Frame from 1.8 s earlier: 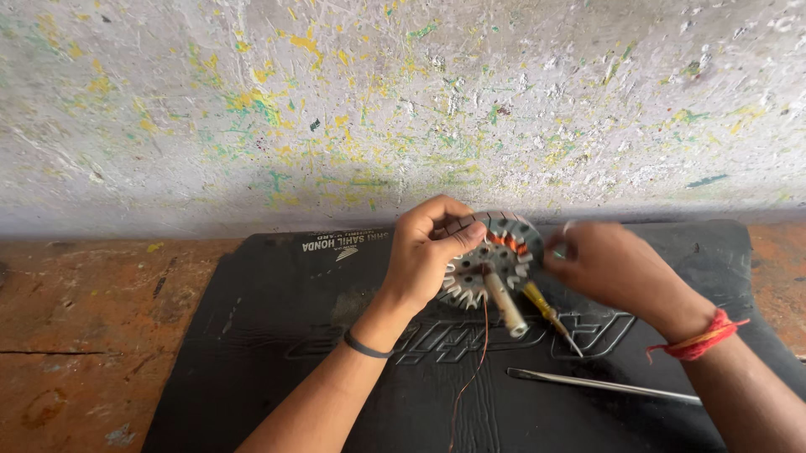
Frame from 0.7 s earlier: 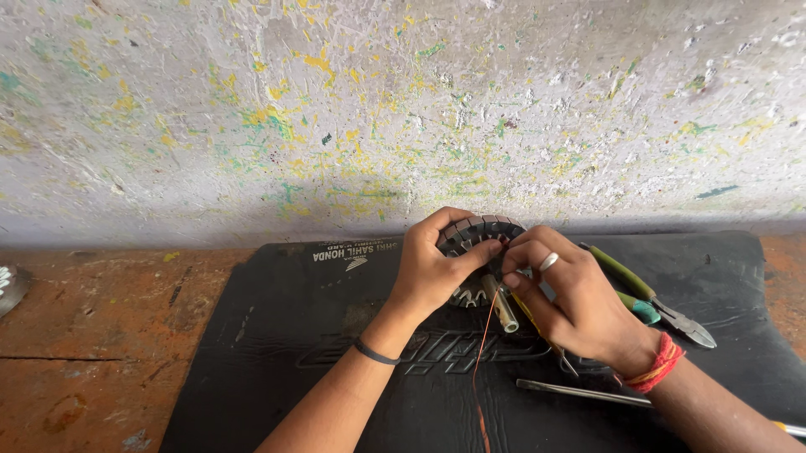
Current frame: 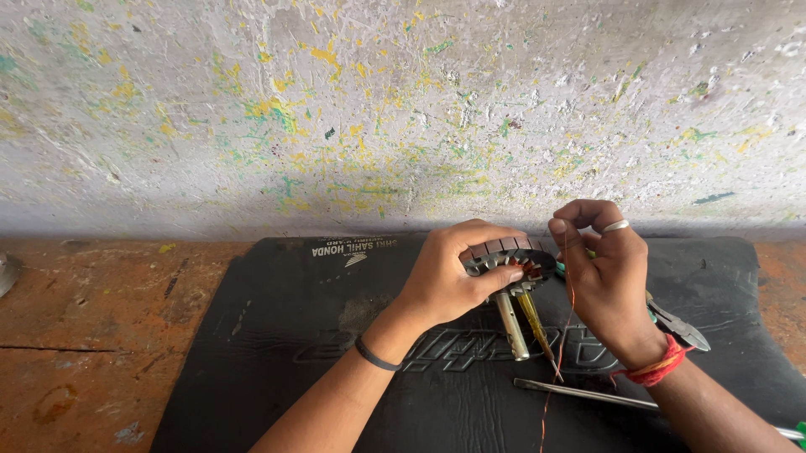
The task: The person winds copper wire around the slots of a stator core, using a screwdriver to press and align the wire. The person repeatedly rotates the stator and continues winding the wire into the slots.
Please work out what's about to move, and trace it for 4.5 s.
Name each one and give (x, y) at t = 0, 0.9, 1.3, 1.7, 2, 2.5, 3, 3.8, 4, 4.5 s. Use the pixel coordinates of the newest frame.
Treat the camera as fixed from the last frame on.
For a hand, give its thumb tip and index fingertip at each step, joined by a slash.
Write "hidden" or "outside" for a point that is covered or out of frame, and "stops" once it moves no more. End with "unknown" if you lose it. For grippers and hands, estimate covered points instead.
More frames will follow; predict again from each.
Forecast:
round metal stator core with shaft: (509, 262) (497, 258) (493, 255) (484, 254) (482, 253) (471, 255) (477, 259) (482, 261) (480, 257) (497, 261)
thin copper wire: (570, 308) (546, 338) (543, 340) (530, 341) (493, 362) (470, 336) (465, 343) (458, 352) (503, 352) (538, 319)
left hand: (519, 275)/(523, 238) (500, 268)/(498, 224) (493, 263)/(494, 228) (479, 252)/(471, 222) (474, 243)/(470, 203) (459, 231)/(468, 208) (479, 239)/(478, 212) (485, 255)/(491, 227) (481, 248)/(479, 212) (502, 263)/(504, 228)
right hand: (557, 225)/(561, 221) (509, 267)/(513, 254) (510, 264)/(513, 250) (500, 265)/(501, 253) (492, 301)/(489, 289) (477, 441)/(465, 425) (542, 240)/(542, 231) (505, 290)/(489, 272) (517, 290)/(507, 279) (544, 227)/(552, 221)

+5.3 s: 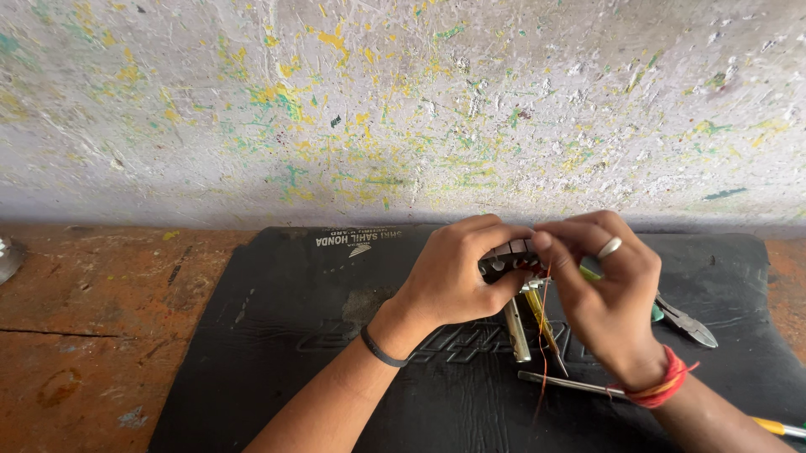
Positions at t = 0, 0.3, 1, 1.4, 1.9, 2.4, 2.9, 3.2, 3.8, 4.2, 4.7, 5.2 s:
round metal stator core with shaft: (513, 262) (509, 256) (506, 254) (499, 254) (496, 247) (497, 249) (491, 244) (472, 244) (476, 245) (481, 248) (497, 251) (497, 252)
thin copper wire: (542, 327) (539, 332) (531, 349) (524, 358) (514, 363) (486, 316) (476, 311) (481, 336) (481, 323) (674, 401) (650, 388) (624, 374)
left hand: (525, 276)/(527, 241) (525, 268)/(522, 240) (510, 264)/(511, 236) (488, 247)/(492, 235) (480, 223)/(491, 191) (480, 220)/(490, 190) (473, 216)/(481, 193) (461, 207)/(454, 195) (472, 218)/(462, 199) (466, 213)/(469, 201) (491, 226)/(499, 212) (506, 241)/(493, 214)
right hand: (542, 240)/(545, 230) (539, 256)/(548, 249) (520, 266)/(524, 254) (511, 270)/(512, 261) (504, 286)/(507, 284) (494, 350)/(485, 347) (449, 397)/(450, 380) (458, 423)/(474, 412) (566, 273)/(603, 208) (536, 278)/(520, 239) (521, 275)/(508, 256) (560, 222)/(563, 213)

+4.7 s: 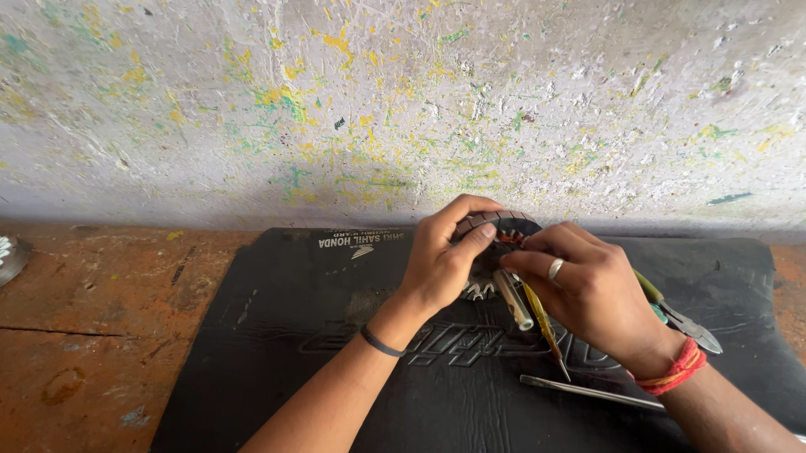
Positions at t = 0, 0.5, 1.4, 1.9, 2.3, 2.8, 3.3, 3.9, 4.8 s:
round metal stator core with shaft: (496, 253) (496, 254) (525, 266) (517, 260) (515, 259) (505, 258) (491, 248) (479, 245) (475, 245)
thin copper wire: (647, 388) (622, 374) (622, 384) (598, 396) (603, 393) (538, 343) (485, 303) (455, 317) (470, 309)
left hand: (490, 229)/(498, 215) (504, 243)/(492, 216) (536, 284)/(540, 244) (524, 271)/(518, 243) (521, 266)/(510, 235) (505, 258)/(500, 235) (473, 218)/(484, 206) (454, 210)/(471, 191) (471, 218)/(465, 197)
right hand: (520, 277)/(507, 258) (558, 224)/(561, 216) (554, 230)/(557, 224) (543, 268)/(538, 257) (534, 275)/(532, 265) (534, 251)/(535, 245) (509, 291)/(512, 292) (466, 418)/(458, 417) (542, 239)/(535, 223)

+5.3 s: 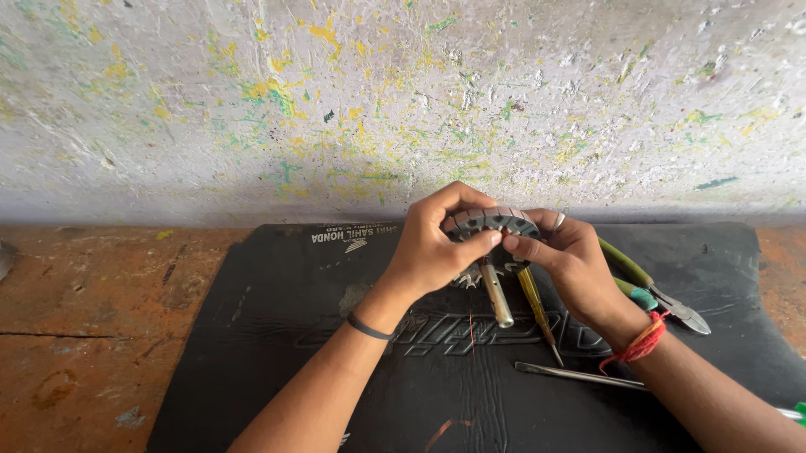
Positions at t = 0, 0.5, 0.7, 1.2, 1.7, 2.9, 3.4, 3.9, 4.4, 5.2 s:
round metal stator core with shaft: (489, 244) (493, 247) (490, 245) (486, 244) (503, 246) (530, 271) (499, 242) (500, 244) (491, 239) (467, 230)
thin copper wire: (471, 327) (476, 328) (473, 329) (486, 345) (599, 302) (544, 384) (527, 392) (529, 390) (531, 385) (471, 389)
left hand: (494, 232)/(490, 210) (499, 235)/(501, 209) (484, 220)/(498, 202) (495, 231)/(498, 204) (508, 246)/(512, 213) (530, 289)/(543, 258) (505, 244)/(496, 217) (490, 244)/(495, 214) (467, 212)/(481, 200) (430, 205)/(450, 183)
right hand: (511, 244)/(504, 224) (512, 244)/(508, 222) (512, 244)/(521, 206) (508, 264)/(495, 244) (556, 207)/(564, 206) (552, 210)/(552, 208) (511, 249)/(514, 237) (514, 250)/(519, 242) (497, 280)/(497, 275) (561, 270)/(556, 274)

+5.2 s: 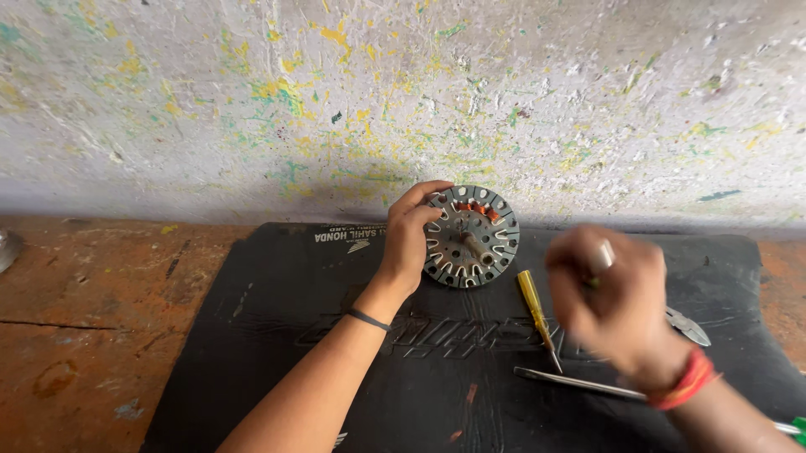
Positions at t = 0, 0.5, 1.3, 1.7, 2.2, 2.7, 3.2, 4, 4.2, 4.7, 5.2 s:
round metal stator core with shaft: (470, 237) (472, 242) (498, 254) (498, 255) (489, 249) (492, 246) (469, 255) (461, 265) (464, 267) (462, 264) (470, 265)
thin copper wire: (471, 394) (474, 399) (466, 347) (468, 342) (472, 337) (473, 332) (443, 442) (448, 415) stops
small yellow-handled screwdriver: (536, 315) (521, 323) (584, 226) (579, 220) (554, 256) (573, 220) (528, 269) (561, 234) (549, 237) (549, 244) (553, 230)
left hand: (434, 211)/(454, 191) (465, 212)/(458, 196) (509, 244)/(510, 212) (511, 246)/(509, 217) (502, 235)/(499, 210) (491, 222)/(491, 196) (460, 220)/(447, 191) (461, 239)/(483, 207) (466, 241)/(489, 209) (457, 235)/(480, 209) (470, 233)/(488, 211)
right hand: (561, 278)/(557, 281) (513, 326)/(543, 338) (562, 220)/(570, 225) (557, 224)/(552, 227) (529, 249)/(534, 239) (555, 213)/(547, 211) (507, 270)/(510, 252) (539, 237)/(526, 229) (529, 239)/(520, 233) (529, 235)/(522, 239) (539, 222)/(531, 229)

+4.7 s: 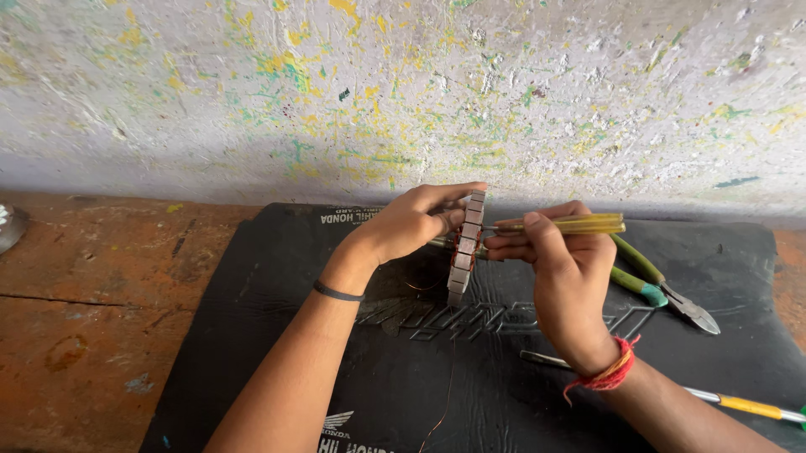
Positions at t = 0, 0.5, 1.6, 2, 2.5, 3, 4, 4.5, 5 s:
round metal stator core with shaft: (466, 247) (474, 247) (489, 240) (480, 238) (473, 239) (471, 239) (491, 246) (485, 245) (501, 248)
thin copper wire: (447, 396) (448, 395) (459, 390) (473, 381) (470, 385) (467, 384) (472, 341) (491, 276) (532, 308)
small yellow-handled screwdriver: (558, 225) (563, 211) (542, 277) (546, 303) stops
left hand: (461, 217)/(486, 190) (475, 214)/(494, 191) (487, 212)/(471, 194) (494, 211)/(471, 195) (489, 210)/(481, 190) (484, 205)/(477, 192) (491, 193)/(494, 211) (502, 221)/(500, 203) (519, 239)/(518, 216)
right hand: (537, 216)/(529, 221) (548, 203)/(538, 210) (549, 284)/(576, 290) (534, 245)/(531, 215) (526, 244)/(523, 216) (523, 247)/(521, 218) (512, 266)/(477, 237) (521, 245)/(526, 235) (553, 209)/(552, 208)

